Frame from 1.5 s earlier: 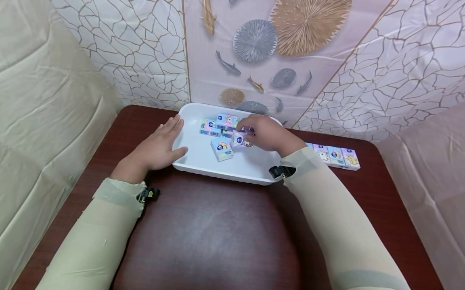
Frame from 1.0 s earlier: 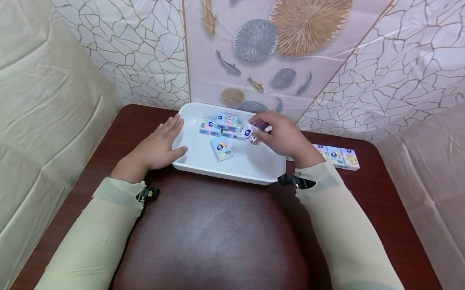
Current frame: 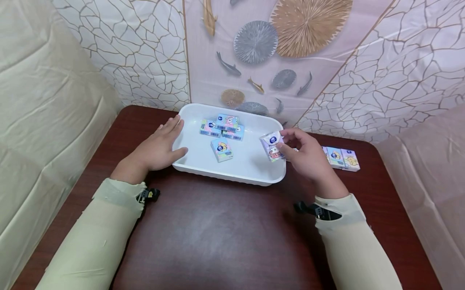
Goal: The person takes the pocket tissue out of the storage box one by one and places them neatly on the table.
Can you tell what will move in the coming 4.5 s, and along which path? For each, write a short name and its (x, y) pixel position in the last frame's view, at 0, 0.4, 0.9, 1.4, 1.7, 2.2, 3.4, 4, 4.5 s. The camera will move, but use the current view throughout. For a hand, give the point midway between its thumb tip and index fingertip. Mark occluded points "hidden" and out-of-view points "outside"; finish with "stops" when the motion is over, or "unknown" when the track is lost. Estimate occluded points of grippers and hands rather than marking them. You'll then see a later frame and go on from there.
purple pocket tissue pack: (273, 147) (292, 149) (301, 158) (296, 168) (295, 170) (294, 171) (294, 173) stops
right hand: (283, 140) (299, 142) (310, 152) (304, 164) (301, 166) (301, 167) (301, 168) (302, 168) (304, 166)

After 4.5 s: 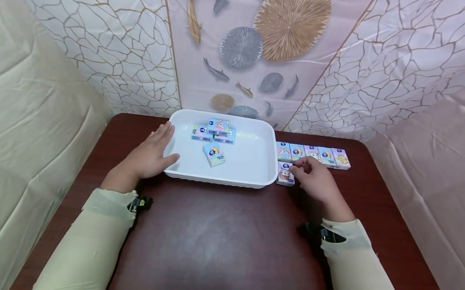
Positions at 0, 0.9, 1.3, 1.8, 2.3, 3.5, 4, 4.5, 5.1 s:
right hand: (295, 166) (268, 157) (256, 155) (241, 152) (231, 147) (221, 143) (219, 148) stops

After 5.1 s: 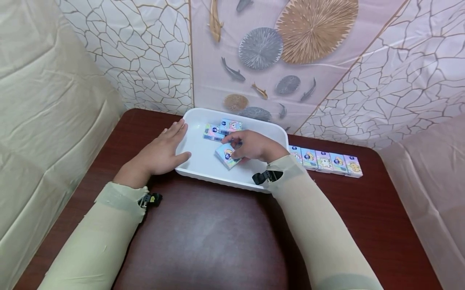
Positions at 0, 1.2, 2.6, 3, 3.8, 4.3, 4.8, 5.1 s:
blue pocket tissue pack: (229, 155) (245, 151) (297, 166) (305, 173) (313, 178) (314, 180) stops
right hand: (231, 151) (249, 146) (302, 160) (311, 167) (318, 171) (319, 173) stops

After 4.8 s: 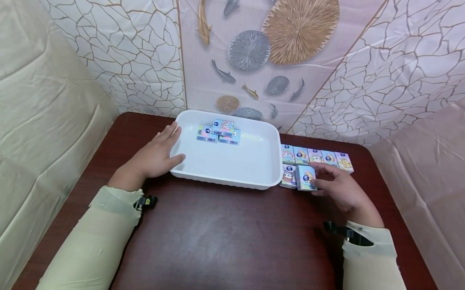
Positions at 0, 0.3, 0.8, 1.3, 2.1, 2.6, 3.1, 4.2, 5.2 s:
right hand: (313, 171) (314, 172) (314, 173) (313, 173) (311, 172) (311, 172) (310, 172) (312, 168) (299, 165)

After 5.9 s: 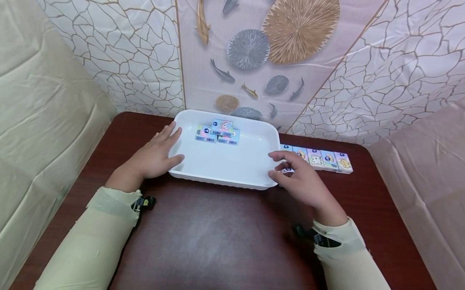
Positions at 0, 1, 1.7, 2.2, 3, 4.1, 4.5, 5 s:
right hand: (273, 164) (250, 146) (240, 134) (236, 127) (231, 126) (230, 130) stops

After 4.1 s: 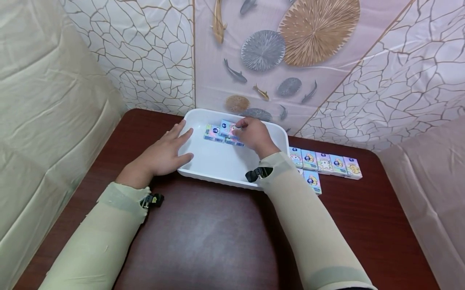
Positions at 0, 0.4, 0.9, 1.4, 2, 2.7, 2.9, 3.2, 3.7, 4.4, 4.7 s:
blue and pink pocket tissue pack: (230, 129) (230, 130) (230, 132) (231, 134) (232, 134) (241, 136) (248, 139) (258, 144) (266, 149) (283, 154) (297, 158)
right hand: (239, 131) (240, 129) (239, 131) (242, 133) (244, 133) (255, 136) (260, 138) (269, 138) (274, 141) (291, 147) (305, 151)

